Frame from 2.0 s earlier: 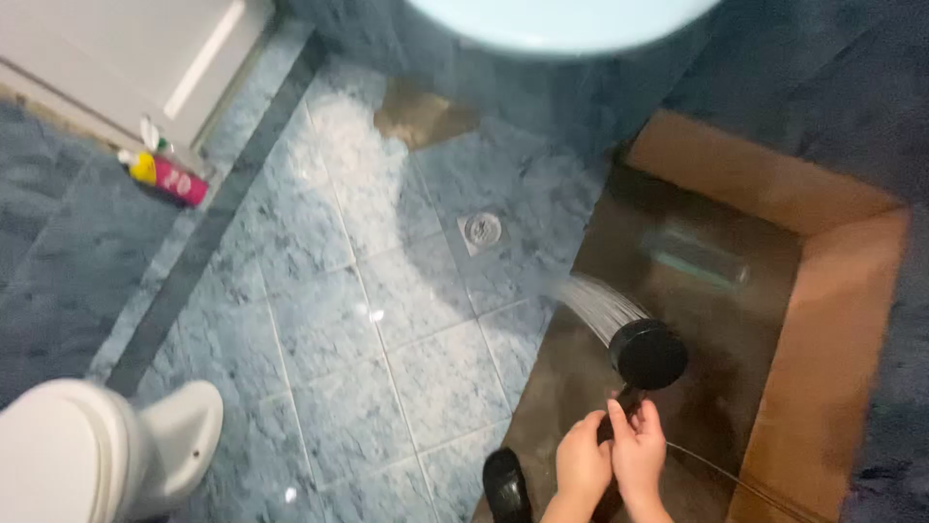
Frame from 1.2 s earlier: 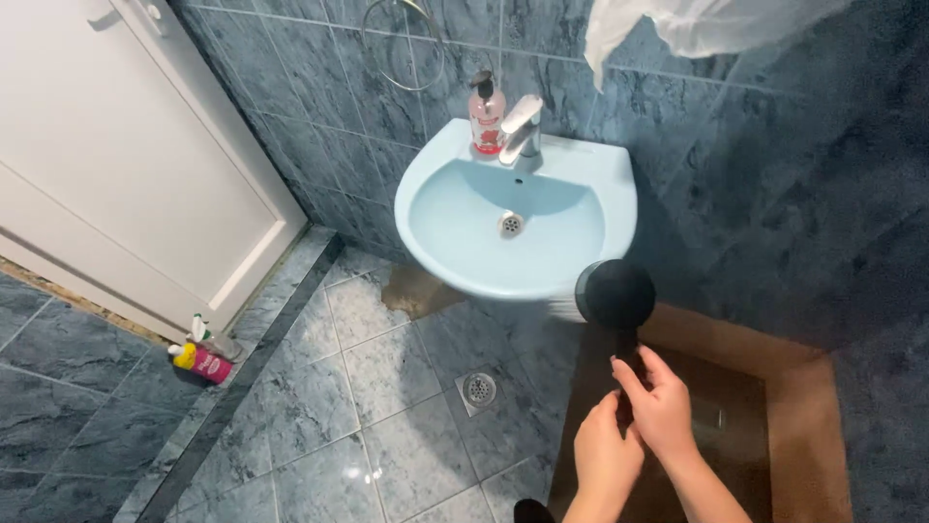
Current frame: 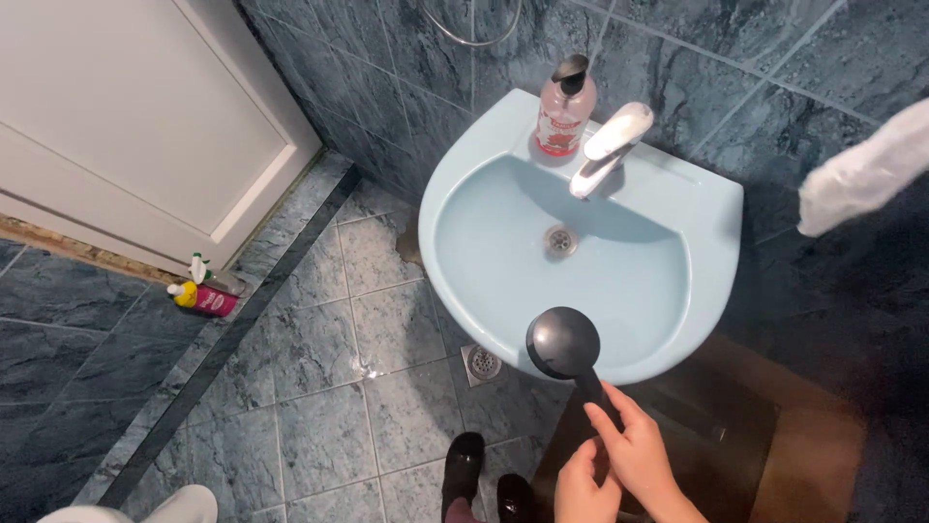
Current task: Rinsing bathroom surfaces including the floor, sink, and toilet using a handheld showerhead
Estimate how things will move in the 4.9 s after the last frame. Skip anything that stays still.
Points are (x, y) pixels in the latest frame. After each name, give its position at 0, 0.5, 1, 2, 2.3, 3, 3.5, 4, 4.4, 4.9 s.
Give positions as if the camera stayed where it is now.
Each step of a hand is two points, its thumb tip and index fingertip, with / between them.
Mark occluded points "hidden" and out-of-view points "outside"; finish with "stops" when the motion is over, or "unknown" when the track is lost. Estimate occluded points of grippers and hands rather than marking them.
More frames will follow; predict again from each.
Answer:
black handheld showerhead: (566, 350) (482, 259) (505, 151) (664, 117) (660, 124) (737, 226) (734, 214) (736, 207) (730, 199) (734, 145)
left hand: (616, 465)/(617, 438) (528, 371)/(525, 349) (523, 269)/(526, 242) (641, 291)/(653, 275) (602, 287)/(614, 273) (616, 194)/(607, 142) (624, 194)/(633, 135) (594, 234)/(575, 195) (612, 265)/(620, 218) (596, 242)/(580, 199)
right hand: (591, 408)/(594, 382) (497, 315)/(502, 295) (508, 210)/(516, 196) (666, 188)/(669, 175) (667, 194)/(672, 175) (727, 303)/(729, 292) (728, 298)/(727, 297) (730, 299)/(731, 304) (724, 274)/(731, 262) (726, 218)/(739, 195)

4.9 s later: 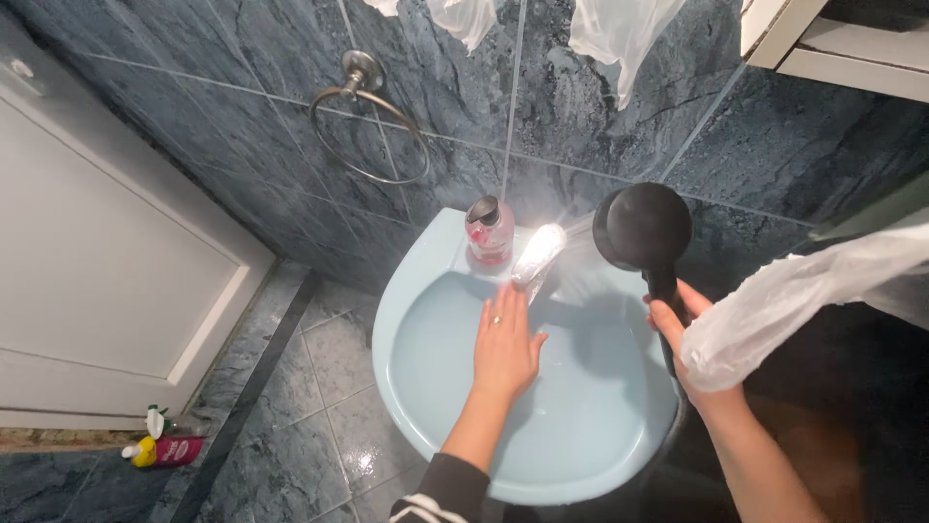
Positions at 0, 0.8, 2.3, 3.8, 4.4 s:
black handheld showerhead: (646, 234) (614, 295) (586, 215) (456, 214) (518, 216)
pink soap pump bottle: (491, 234) (491, 234) (464, 241) (330, 287) (363, 274)
left hand: (547, 336)/(523, 296) (497, 376)/(504, 377) (480, 268)/(452, 212) (359, 315)/(314, 259) (392, 299)/(351, 247)
right hand: (656, 302)/(662, 276) (617, 362)/(630, 341) (593, 276)/(609, 262) (470, 261)/(482, 254) (512, 275)/(530, 263)

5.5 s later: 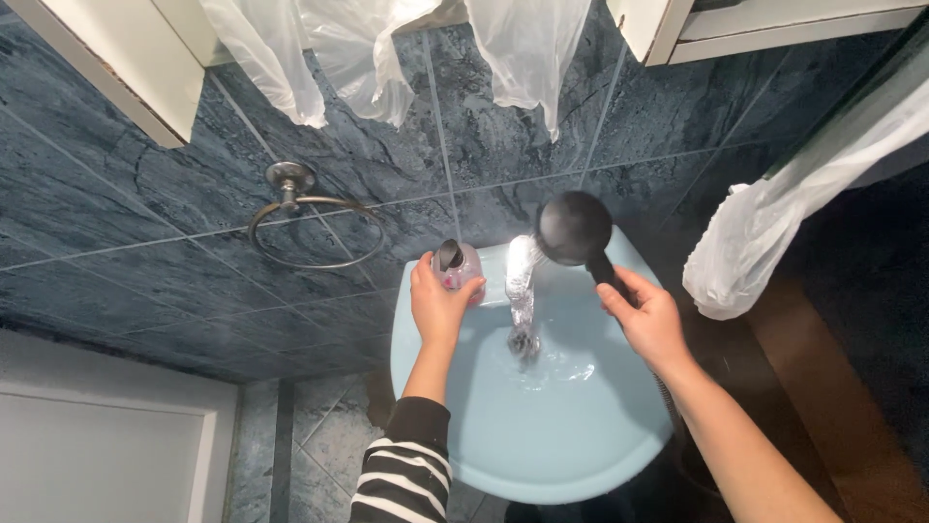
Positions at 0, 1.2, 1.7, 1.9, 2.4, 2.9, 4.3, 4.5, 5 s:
black handheld showerhead: (576, 234) (623, 328) (598, 337) (595, 360) (650, 387) (641, 387) (560, 399) (577, 388) (580, 397)
left hand: (484, 282)/(430, 256) (649, 429)/(638, 411) (591, 451)/(577, 434) (527, 466)/(485, 436) (500, 430)/(468, 386) (549, 467)/(514, 430) (490, 421)/(493, 404) (478, 419)/(462, 398) (509, 388)/(515, 385)
right hand: (604, 288)/(608, 267) (632, 384)/(629, 370) (609, 391)/(609, 374) (618, 417)/(622, 393) (672, 447)/(669, 421) (667, 450)/(663, 422) (602, 454)/(592, 428) (617, 445)/(607, 420) (621, 456)/(610, 425)

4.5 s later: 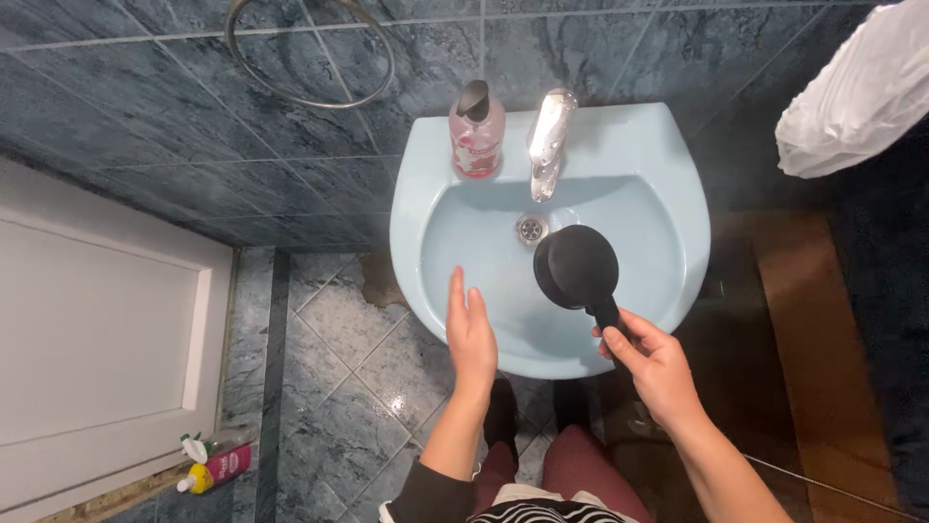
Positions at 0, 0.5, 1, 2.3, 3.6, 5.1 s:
black handheld showerhead: (579, 275) (581, 284) (561, 277) (498, 208) (666, 263) (443, 118)
left hand: (471, 292)/(456, 272) (507, 269)/(512, 270) (468, 324)/(446, 292) (426, 271)/(382, 250) (578, 372)/(588, 375) (538, 171)/(527, 138)
right hand: (610, 332)/(604, 309) (612, 343)/(606, 315) (590, 331)/(585, 307) (514, 265)/(503, 269) (676, 321)/(676, 304) (517, 138)/(504, 111)

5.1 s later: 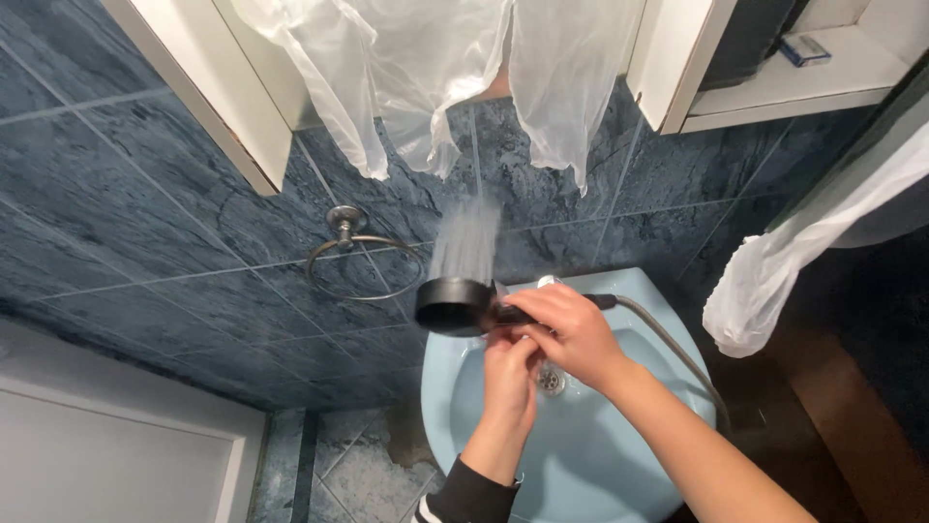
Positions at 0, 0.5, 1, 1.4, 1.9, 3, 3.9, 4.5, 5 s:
black handheld showerhead: (462, 308) (520, 293) (661, 295) (659, 336) (497, 390) (147, 430) (277, 510) (378, 495) (434, 502)
left hand: (540, 340)/(528, 314) (606, 329)/(585, 301) (722, 357)/(745, 350) (739, 386)/(713, 343) (594, 408)/(556, 373) (264, 428)/(238, 399) (354, 517)/(337, 487) outside/(420, 506) outside
right hand: (519, 321)/(507, 303) (582, 310)/(570, 287) (729, 334)/(727, 304) (720, 368)/(712, 337) (560, 397)/(548, 374) (203, 439)/(188, 412) (320, 510)/(303, 493) (406, 512)/(399, 491) outside/(451, 508)

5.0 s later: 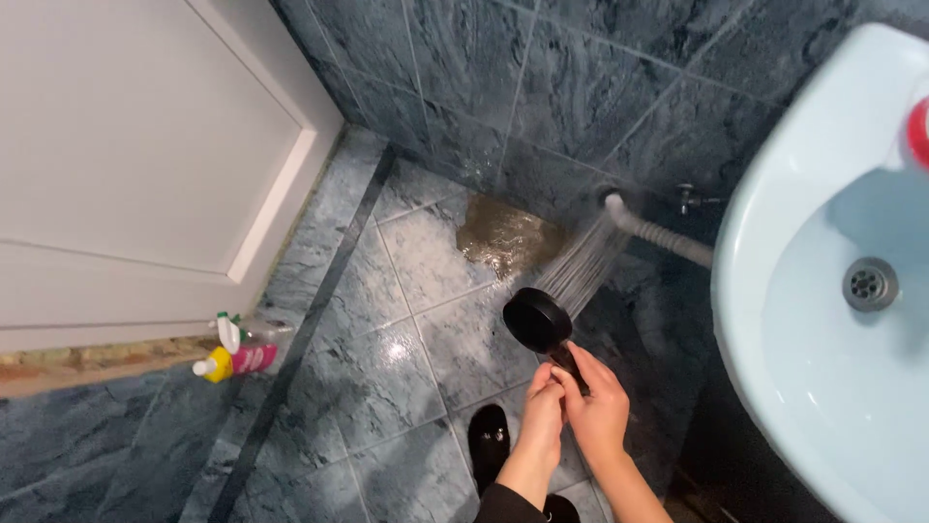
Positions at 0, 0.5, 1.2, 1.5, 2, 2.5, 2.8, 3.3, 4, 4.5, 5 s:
black handheld showerhead: (540, 325) (558, 436) outside outside outside outside outside outside outside outside outside
left hand: (562, 393)/(562, 369) (606, 486)/(602, 475) outside outside outside outside outside outside outside outside outside
right hand: (558, 372)/(569, 347) (585, 483)/(589, 455) outside outside outside outside outside outside outside outside outside

